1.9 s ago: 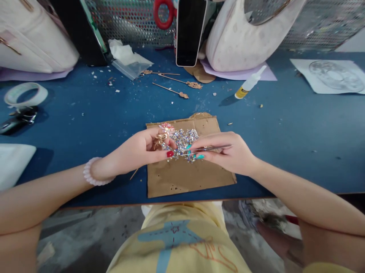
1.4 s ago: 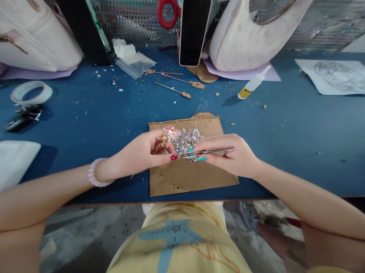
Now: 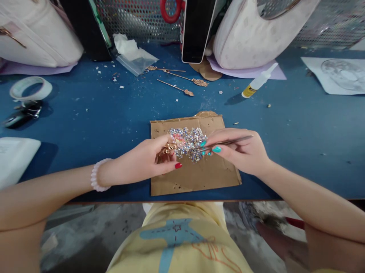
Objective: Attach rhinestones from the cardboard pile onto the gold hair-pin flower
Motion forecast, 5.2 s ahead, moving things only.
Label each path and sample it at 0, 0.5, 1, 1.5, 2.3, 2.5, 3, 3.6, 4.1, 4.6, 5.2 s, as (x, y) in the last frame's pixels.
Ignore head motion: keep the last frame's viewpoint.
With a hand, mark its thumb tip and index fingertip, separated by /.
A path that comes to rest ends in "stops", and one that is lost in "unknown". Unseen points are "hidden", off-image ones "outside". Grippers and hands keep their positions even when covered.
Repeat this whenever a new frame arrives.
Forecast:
gold hairpin with pink flower: (169, 148) (174, 151) (175, 153) stops
metal tweezers: (222, 143) (224, 150) (222, 150) (221, 151) (221, 156) (221, 157) (222, 157) (222, 159) (222, 160) (221, 163) (220, 164)
left hand: (178, 164)/(172, 158) (175, 158)/(180, 159) (176, 160)/(180, 161) (176, 159)/(181, 160) (175, 159)/(177, 164) stops
right hand: (205, 147)/(201, 149) (207, 150)/(195, 156) (203, 149)/(193, 155) (203, 149)/(192, 158) (201, 152)/(197, 157) (202, 153)/(197, 158) (201, 153)/(197, 158) (204, 152)/(198, 159) (204, 153)/(195, 161) (201, 158)/(195, 160) (202, 160)/(195, 162)

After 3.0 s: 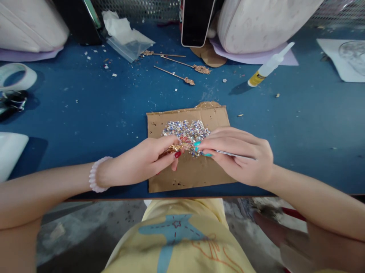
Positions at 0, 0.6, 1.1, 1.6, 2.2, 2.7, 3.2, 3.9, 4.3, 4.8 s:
metal tweezers: (225, 153) (225, 155) (225, 156) (224, 160) (223, 161) (225, 161) (223, 164) (227, 160) (227, 161) (235, 136)
right hand: (202, 148)/(197, 154) (205, 148)/(198, 155) (205, 149)/(195, 157) (202, 154)/(195, 156) (202, 156)/(195, 158) (203, 155)/(196, 157) (202, 155)/(196, 157) (208, 153)/(199, 159) (205, 153)/(196, 157) (217, 136)/(206, 138)

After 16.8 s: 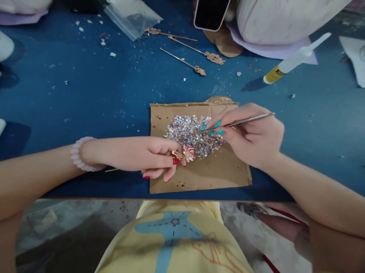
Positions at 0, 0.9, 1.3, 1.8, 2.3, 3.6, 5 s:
metal tweezers: (238, 122) (230, 150) (231, 150) (231, 151) (231, 152) (229, 105) (221, 118)
right hand: (213, 125)/(214, 132) (205, 150)/(205, 158) (206, 151)/(206, 158) (204, 154)/(206, 158) (204, 154)/(206, 158) (211, 113)/(212, 111) (202, 124)/(203, 124)

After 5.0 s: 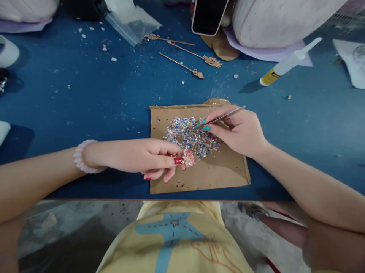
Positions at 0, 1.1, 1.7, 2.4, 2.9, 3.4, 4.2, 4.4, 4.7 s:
metal tweezers: (218, 119) (212, 123) (204, 131) (217, 114) stops
right hand: (201, 125)/(201, 126) (202, 127)/(194, 129) (193, 134)/(188, 138) (205, 119)/(201, 121) (204, 120)/(199, 122) stops

